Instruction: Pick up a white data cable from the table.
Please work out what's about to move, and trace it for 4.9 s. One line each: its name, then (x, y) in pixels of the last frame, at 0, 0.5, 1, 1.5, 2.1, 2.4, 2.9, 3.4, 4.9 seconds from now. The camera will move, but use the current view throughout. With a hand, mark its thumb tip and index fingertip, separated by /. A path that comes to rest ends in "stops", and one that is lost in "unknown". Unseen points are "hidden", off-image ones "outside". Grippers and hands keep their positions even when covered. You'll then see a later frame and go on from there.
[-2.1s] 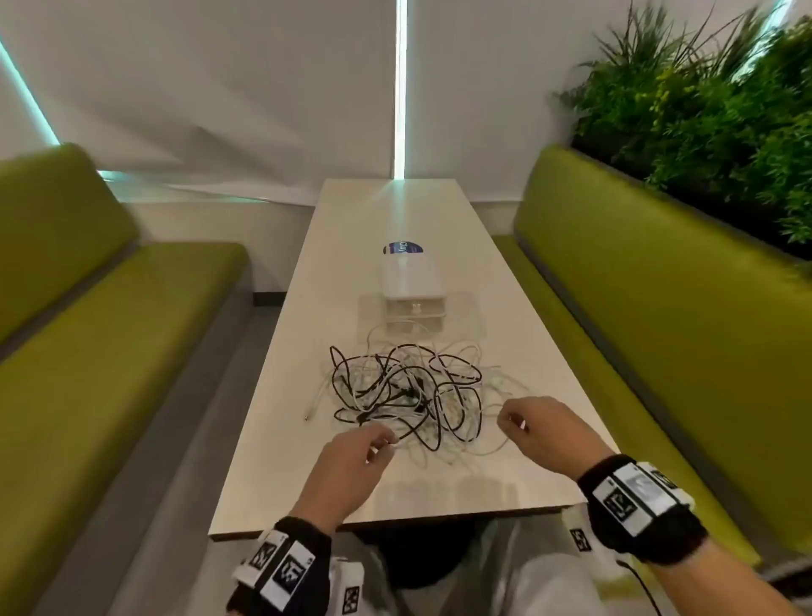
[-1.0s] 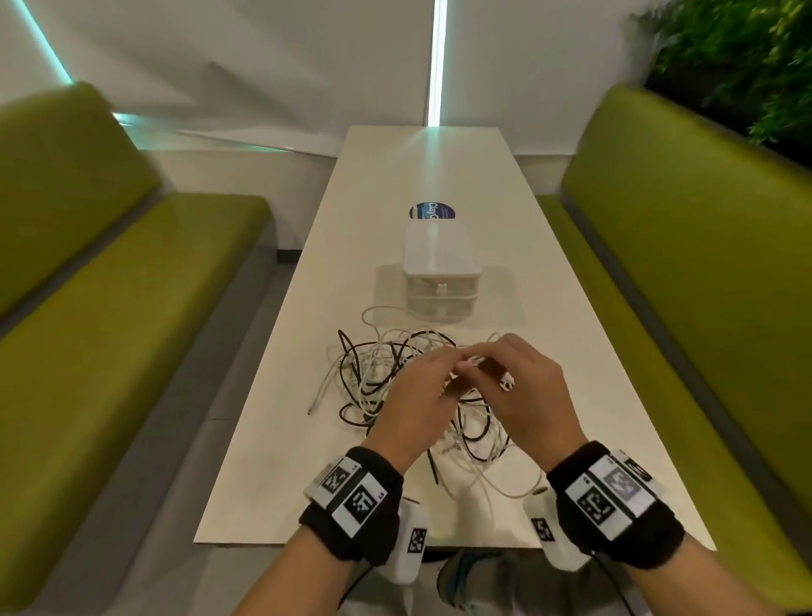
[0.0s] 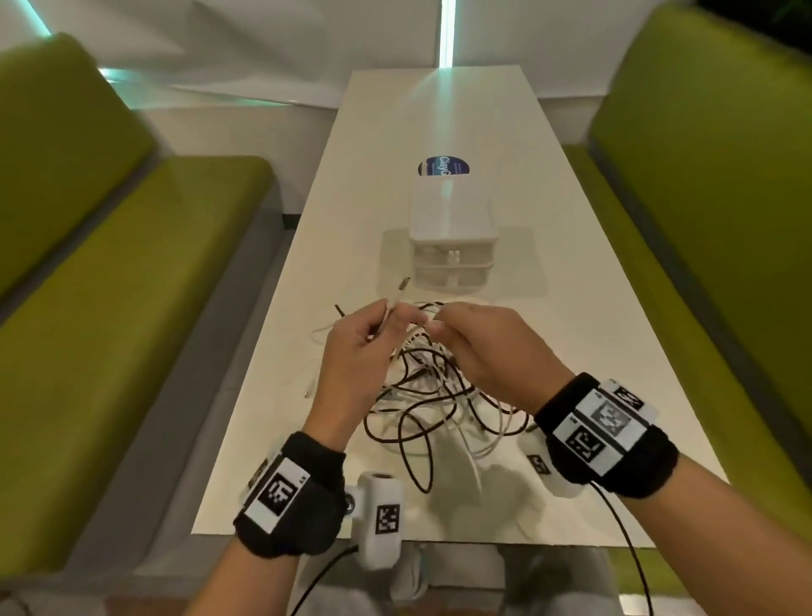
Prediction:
tangle of black and white cables: (429, 387) (432, 382) (421, 358) (434, 386) (415, 361) (437, 384) (426, 356) (441, 380) (434, 360)
white USB cable: (403, 315) (419, 304) (367, 252) (438, 318) (362, 269) (436, 312) (340, 264) (434, 313) (385, 298)
left hand: (401, 298)/(423, 318) (416, 285)/(403, 332) (292, 234)/(324, 267) (439, 326)/(426, 353) (317, 245)/(347, 275) (431, 310)/(446, 310) (294, 217)/(330, 259) (427, 313)/(448, 283) (376, 293)/(388, 319)
right hand: (430, 324)/(451, 340) (455, 329)/(482, 349) (465, 302)/(495, 331) (434, 340)/(450, 351) (448, 316)/(474, 345) (433, 333)/(445, 353) (450, 305)/(459, 333) (439, 324)/(451, 344) (453, 335)/(469, 353)

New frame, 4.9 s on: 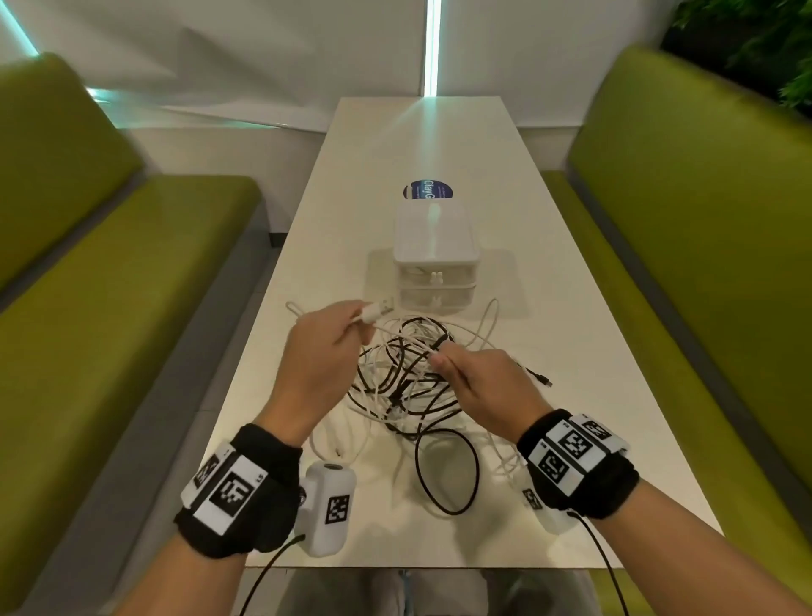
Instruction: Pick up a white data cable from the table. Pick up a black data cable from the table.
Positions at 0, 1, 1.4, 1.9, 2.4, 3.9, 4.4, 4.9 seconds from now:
tangle of black and white cables: (416, 381) (418, 382) (412, 383) (422, 380) (430, 385) (432, 373) (427, 379) (437, 376)
white USB cable: (368, 320) (371, 325) (346, 327) (321, 338) (324, 377) (310, 356) (158, 311) (283, 331)
left hand: (359, 315)/(370, 341) (361, 319)/(372, 342) (333, 322)/(348, 344) (317, 316)/(337, 338) (327, 357)/(349, 374) (313, 347)/(315, 359) (145, 323)/(139, 323) (274, 325)/(282, 331)
right hand: (435, 357)/(451, 374) (437, 360)/(455, 381) (431, 362)/(426, 370) (396, 431)/(387, 432) (377, 472)/(368, 467) (333, 390)/(330, 402) (333, 397)/(322, 388) (351, 390)/(340, 382)

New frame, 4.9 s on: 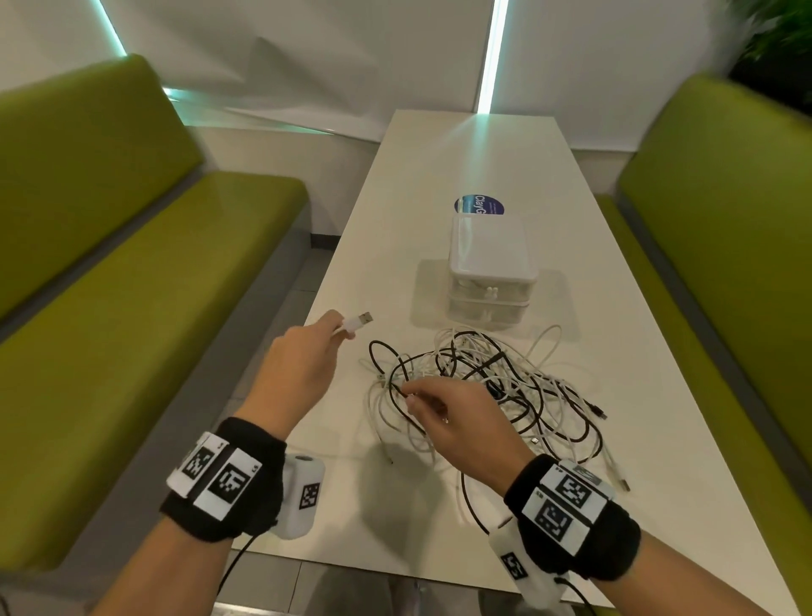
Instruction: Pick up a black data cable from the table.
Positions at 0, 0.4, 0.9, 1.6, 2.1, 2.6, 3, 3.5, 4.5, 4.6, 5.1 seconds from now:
tangle of black and white cables: (501, 391) (494, 389) (512, 388) (540, 405) (554, 401) (554, 400) (546, 399) (539, 386) (524, 387) (524, 384) (513, 394)
white USB cable: (345, 330) (375, 377) (388, 347) (358, 314) (421, 362) (427, 340) (367, 296) (279, 243) (407, 322) (426, 362) (243, 227)
white data cable: hidden hidden hidden (440, 362) (441, 355) (437, 344) (428, 363) (363, 342) (390, 310) (377, 332) (349, 275)
left hand: (338, 324)/(344, 330) (380, 367)/(376, 371) (388, 344)/(382, 372) (382, 291)/(435, 307) (480, 418)/(473, 377) (458, 333)/(460, 370) (390, 275)/(399, 343) (309, 217)/(340, 296) (401, 313)/(425, 316) (420, 354)/(422, 364) (263, 206)/(300, 249)
right hand: (409, 396)/(396, 386) (429, 423)/(428, 430) (417, 384)/(418, 354) (439, 363)/(424, 358) (436, 394)/(421, 406) (413, 395)/(415, 401) (428, 369)/(436, 413) (426, 370)/(451, 393) (429, 373)/(451, 395) (434, 372)/(445, 392) (446, 355)/(463, 382)

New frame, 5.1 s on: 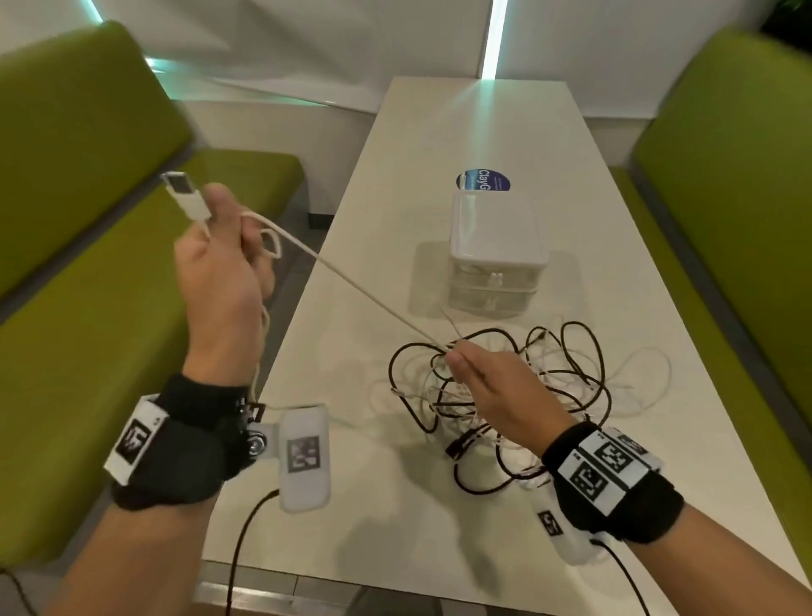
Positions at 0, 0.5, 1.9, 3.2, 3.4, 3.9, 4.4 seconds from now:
tangle of black and white cables: (520, 400) (530, 399) (494, 410) (496, 397) (500, 396) (517, 395) (519, 383)
white USB cable: (197, 213) (434, 360) (346, 290) (316, 264) (391, 296) (412, 352) (408, 345)
white data cable: (330, 267) (325, 300) (330, 298) (307, 258) (389, 287) (412, 345) (407, 339)
black data cable: hidden hidden (392, 366) (392, 366) (392, 366) (433, 379) (439, 399)
left hand: (222, 186)/(267, 238) (428, 350)/(455, 330) (336, 283)/(353, 301) (311, 265)/(328, 283) (390, 298)/(409, 317) (430, 373)/(423, 371) (418, 341)/(423, 373)
right hand: (445, 355)/(464, 383) (447, 370)/(453, 387) (438, 335)/(453, 358) (417, 361)/(411, 358) (439, 355)/(433, 354) (454, 387)/(452, 370) (454, 397)/(456, 401)

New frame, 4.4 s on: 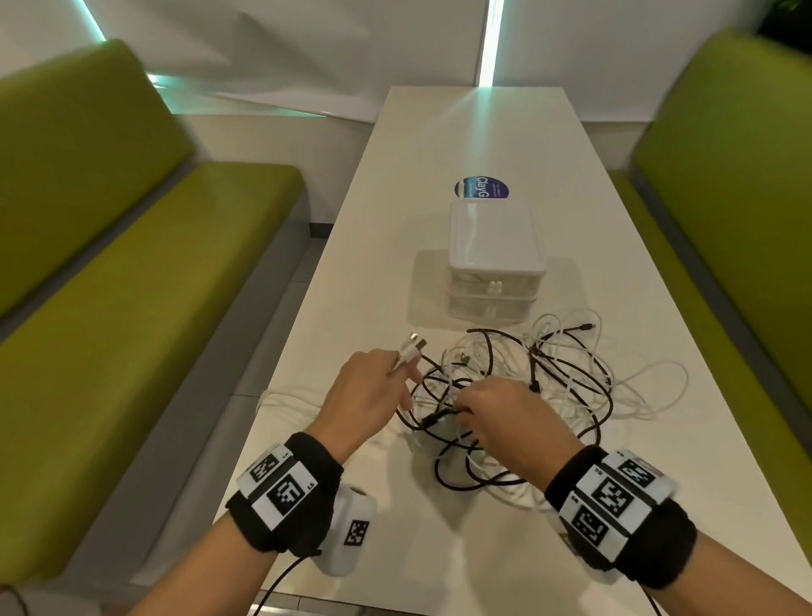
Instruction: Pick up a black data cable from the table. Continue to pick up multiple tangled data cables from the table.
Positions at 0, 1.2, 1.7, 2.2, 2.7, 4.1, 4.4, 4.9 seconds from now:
tangle of black and white cables: (520, 394) (488, 410) (502, 414) (482, 393) (496, 427) (506, 433) stops
white USB cable: (406, 357) (396, 285) (353, 259) (113, 177) (379, 277) (408, 315) (404, 319) (377, 309)
white data cable: (405, 351) (398, 277) (357, 255) (126, 143) (387, 269) (414, 308) (412, 313) (389, 303)
black data cable: (438, 413) (415, 333) (413, 306) (330, 218) (424, 307) (445, 326) (441, 333) (437, 326)
left hand: (416, 352)/(423, 385) (426, 282)/(428, 323) (391, 254)/(372, 314) (190, 152)/(221, 227) (402, 269)/(398, 309) (455, 314)/(454, 338) (452, 332)/(432, 362) (441, 318)/(447, 336)
right hand: (454, 409)/(456, 413) (440, 329)/(462, 368) (438, 347)/(466, 375) (425, 298)/(457, 333) (450, 329)/(465, 366) (451, 344)/(443, 334) (452, 350)/(429, 341) (441, 354)/(463, 380)

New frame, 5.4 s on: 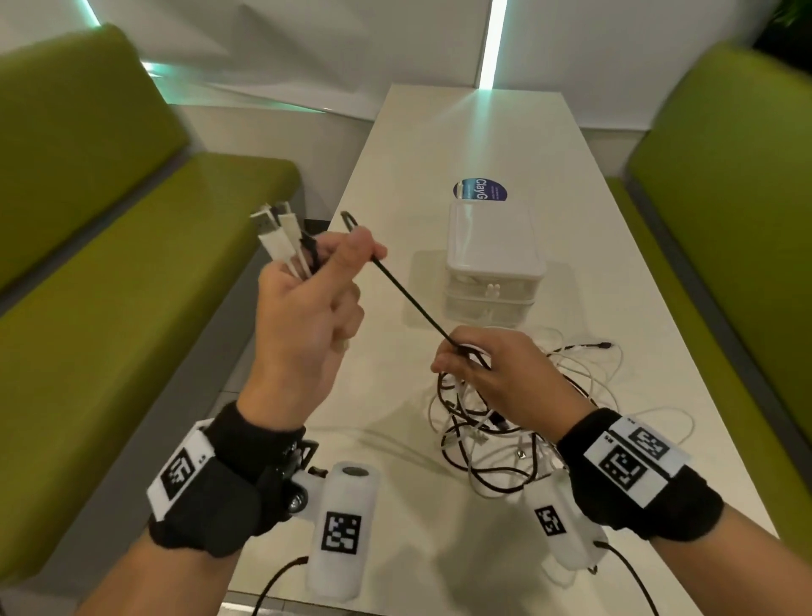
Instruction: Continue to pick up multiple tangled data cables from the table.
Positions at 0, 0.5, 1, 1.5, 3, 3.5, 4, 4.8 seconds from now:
tangle of black and white cables: (507, 425) (513, 420) (514, 428) (517, 444) (496, 434) (504, 439) (471, 426) (471, 426)
white USB cable: (279, 248) (208, 237) (398, 318) (431, 334) (421, 321) (351, 269) (307, 294) (215, 345)
white data cable: (293, 235) (217, 227) (402, 313) (435, 328) (423, 316) (343, 254) (296, 279) (211, 338)
black data cable: (406, 292) (376, 296) (451, 332) (459, 352) (412, 344) (402, 299) (346, 339) (202, 346)
left hand: (351, 234)/(363, 258) (264, 210)/(282, 228) (436, 319)/(440, 329) (472, 346)/(476, 333) (487, 326)/(489, 324) (381, 258)/(379, 289) (349, 299)/(347, 303) (232, 335)/(195, 372)
right hand: (437, 355)/(437, 366) (493, 343)/(476, 318) (470, 346)/(467, 343) (449, 363)/(446, 362) (485, 327)/(475, 343) (449, 381)/(458, 387) (357, 351)/(363, 353) (259, 365)/(257, 363)

